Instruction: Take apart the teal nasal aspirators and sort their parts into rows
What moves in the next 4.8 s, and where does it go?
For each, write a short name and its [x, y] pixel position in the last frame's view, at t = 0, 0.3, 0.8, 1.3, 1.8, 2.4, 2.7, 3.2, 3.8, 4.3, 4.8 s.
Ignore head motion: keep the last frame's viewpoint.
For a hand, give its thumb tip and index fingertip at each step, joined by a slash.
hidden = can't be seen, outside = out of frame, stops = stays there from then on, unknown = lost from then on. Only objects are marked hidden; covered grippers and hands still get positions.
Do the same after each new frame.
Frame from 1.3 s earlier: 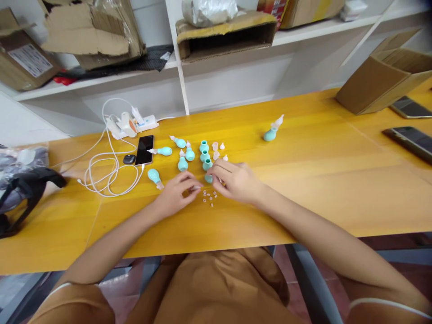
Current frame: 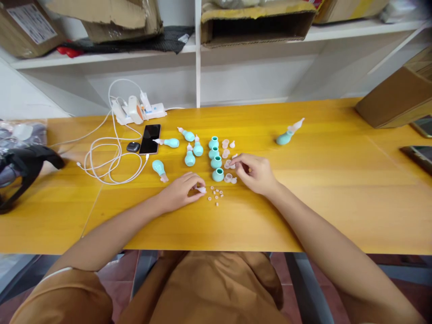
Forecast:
teal aspirator bulb: [158, 167] [158, 167] [158, 167] [160, 170] [163, 170] [188, 187] [191, 187] [209, 193] [208, 195] [207, 192] [208, 196]
clear aspirator collar: [164, 178] [164, 178] [164, 178] [164, 178] [176, 167] [200, 185] [203, 185] [221, 186] [220, 187] [217, 186] [217, 190]
white aspirator tip: hidden hidden hidden [249, 159] [243, 180] [245, 178] stops
left hand: [203, 193]/[203, 190] [197, 188]/[202, 186] [208, 207]/[207, 197] [155, 173]/[167, 173] [176, 172]/[176, 170] [198, 190]/[198, 186] [201, 192]/[200, 184] [218, 195]/[214, 186] [218, 200]/[215, 188] [214, 199]/[214, 186] [214, 203]/[216, 187]
right hand: [237, 165]/[229, 167] [237, 164]/[230, 167] [207, 209]/[202, 205] [245, 155]/[249, 158] [241, 184]/[245, 183] [243, 180]/[246, 178] [244, 166]/[260, 171] [220, 193]/[231, 194] [216, 197]/[223, 197] [219, 194]/[220, 202] [219, 198]/[222, 205]

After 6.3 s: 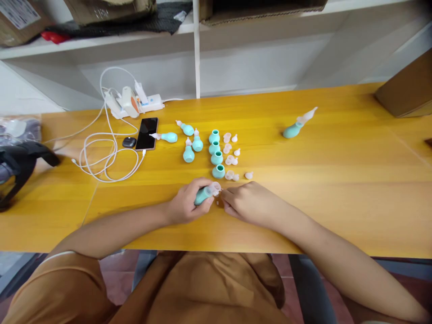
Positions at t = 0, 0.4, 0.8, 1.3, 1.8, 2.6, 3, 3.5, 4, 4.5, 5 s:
teal aspirator bulb: [203, 194] [202, 189] [213, 205] [214, 203] [219, 200] [321, 185] [297, 170] [287, 171] stops
clear aspirator collar: [215, 189] [214, 181] [231, 179] [247, 176] [262, 174] [261, 171] [261, 169] [261, 169] [262, 171] [262, 176] [262, 176]
teal aspirator bulb: [292, 131] [292, 131] [292, 131] [292, 131] [292, 131] [292, 131] [292, 131] [292, 131] [292, 131] [292, 131] [300, 123]
clear aspirator collar: [301, 121] [301, 121] [301, 121] [301, 121] [301, 121] [301, 121] [301, 121] [301, 121] [301, 121] [308, 117] [318, 110]
white aspirator tip: [310, 114] [310, 114] [310, 114] [310, 114] [310, 114] [310, 114] [310, 114] [310, 114] [310, 114] [320, 107] [334, 97]
left hand: [210, 198]/[213, 184] [211, 193]/[213, 180] [218, 212]/[215, 202] [213, 213]/[220, 200] [215, 205]/[219, 196] [215, 231]/[219, 197] [215, 226]/[222, 199] [217, 226]/[222, 201] [218, 230]/[223, 205] [217, 230]/[223, 205] [215, 210]/[222, 203]
right hand: [224, 200]/[229, 205] [238, 175]/[245, 186] [211, 204]/[232, 211] [261, 167]/[287, 168] [258, 175]/[270, 176] [254, 184]/[284, 185] [276, 169]/[301, 176] [277, 167]/[304, 175] [260, 176]/[255, 174] [303, 119]/[300, 111] [324, 109]/[309, 99]

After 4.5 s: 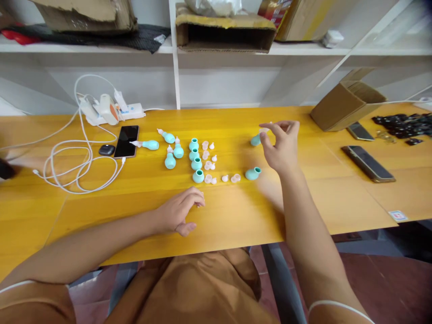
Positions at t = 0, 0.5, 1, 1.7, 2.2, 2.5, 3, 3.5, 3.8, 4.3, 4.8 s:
teal aspirator bulb: [256, 140] [260, 135] [188, 193] [186, 191] [189, 192] [188, 191] [179, 192] [182, 194] [192, 198] [192, 193] [195, 207]
clear aspirator collar: [266, 130] [271, 126] [197, 187] [196, 188] [199, 189] [197, 189] [186, 190] [193, 193] [202, 198] [202, 193] [211, 204]
white aspirator tip: [273, 123] [280, 117] [205, 182] [203, 185] [208, 184] [204, 186] [196, 195] [208, 179] [226, 157] [220, 168] [220, 168]
left hand: [199, 232]/[203, 208] [196, 213]/[202, 205] [186, 202]/[192, 184] [195, 192]/[196, 190] [196, 195]/[194, 190] [195, 196]/[194, 191] [198, 200]/[188, 192] [194, 195]/[192, 193] [195, 201]/[199, 198] [192, 199]/[200, 190] [197, 215]/[202, 203]
right hand: [262, 132]/[260, 126] [274, 126]/[264, 117] [205, 190]/[196, 171] [203, 186]/[198, 185] [211, 184]/[207, 182] [204, 185]/[198, 184] [200, 198]/[200, 194] [211, 181]/[214, 179] [231, 155]/[226, 154] [223, 163]/[225, 163] [202, 209]/[219, 210]

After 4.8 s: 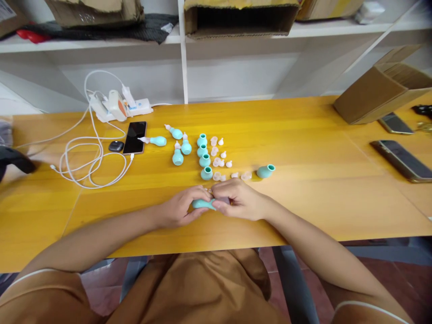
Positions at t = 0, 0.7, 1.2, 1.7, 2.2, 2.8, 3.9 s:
teal aspirator bulb: [203, 204] [208, 206] [205, 206] [231, 166] [258, 159] stops
clear aspirator collar: [219, 202] [243, 157] [242, 158] stops
teal aspirator bulb: [178, 158] [178, 158] [178, 158] [178, 158] [175, 158] [176, 167] [192, 192]
clear aspirator collar: [178, 150] [178, 150] [178, 150] [178, 150] [177, 150] [176, 154] [202, 189]
white aspirator tip: [177, 145] [177, 145] [177, 145] [177, 145] [177, 145] [176, 145] [211, 187]
left hand: [205, 212]/[210, 201] [208, 213]/[219, 204] [213, 220]/[215, 199] [191, 183]/[191, 179] [177, 165]/[170, 152] [183, 170]/[172, 161] [205, 198]/[202, 190]
right hand: [210, 207]/[228, 209] [245, 155]/[238, 154] [231, 166]/[234, 165] [233, 170]/[239, 163] [254, 156]/[263, 156] [250, 142]/[250, 146] [208, 194]/[201, 189]

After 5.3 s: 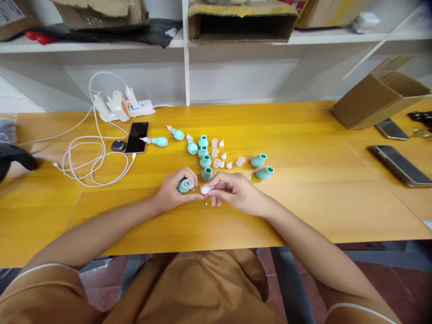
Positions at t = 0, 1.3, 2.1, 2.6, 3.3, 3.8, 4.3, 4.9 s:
teal aspirator bulb: [184, 186] [195, 193] [197, 187] [199, 185] [199, 188] [200, 191] [253, 135] [251, 147]
clear aspirator collar: [190, 184] [205, 194] [211, 187] [255, 139] [240, 152] stops
white aspirator tip: [205, 190] [231, 155] stops
teal nasal aspirator with tip: [192, 146] [192, 146] [192, 146] [192, 146] [192, 146] [192, 146] [192, 146] [182, 146]
left hand: [204, 200]/[193, 188] [200, 197]/[204, 194] [202, 193]/[201, 179] [201, 187]/[201, 179] [202, 190]/[204, 182] [205, 200]/[201, 182] [190, 172]/[191, 172] [179, 163]/[180, 150]
right hand: [208, 194]/[206, 191] [236, 147]/[235, 153] [207, 187]/[219, 195] [262, 140]/[250, 153] [244, 149]/[239, 148] [220, 172]/[215, 165] [250, 140]/[253, 128] [268, 130]/[258, 136]

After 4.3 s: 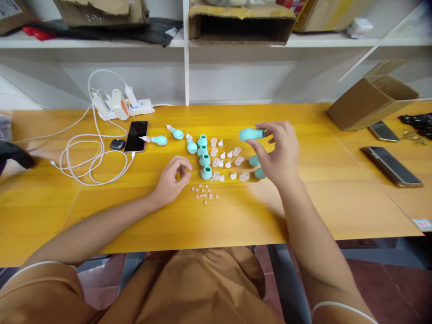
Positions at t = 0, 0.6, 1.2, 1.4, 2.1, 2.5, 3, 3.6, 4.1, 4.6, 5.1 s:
teal aspirator bulb: [251, 135] [249, 147] stops
teal nasal aspirator with tip: [191, 145] [181, 145] [185, 152] [181, 151] [199, 189] stops
left hand: [189, 171]/[190, 171] [178, 163]/[179, 149] [182, 160]/[178, 148] [180, 158]/[177, 151] [197, 191]/[200, 183] [206, 198]/[197, 186] [205, 198]/[196, 187] [204, 199]/[195, 188] [201, 196]/[196, 189] stops
right hand: [249, 140]/[251, 128] [266, 130]/[256, 136] [260, 134]/[254, 139] [258, 134]/[253, 140] [208, 200]/[217, 194] [209, 197]/[215, 193] [211, 195]/[214, 194] [210, 198]/[211, 196] [211, 197]/[215, 196] stops

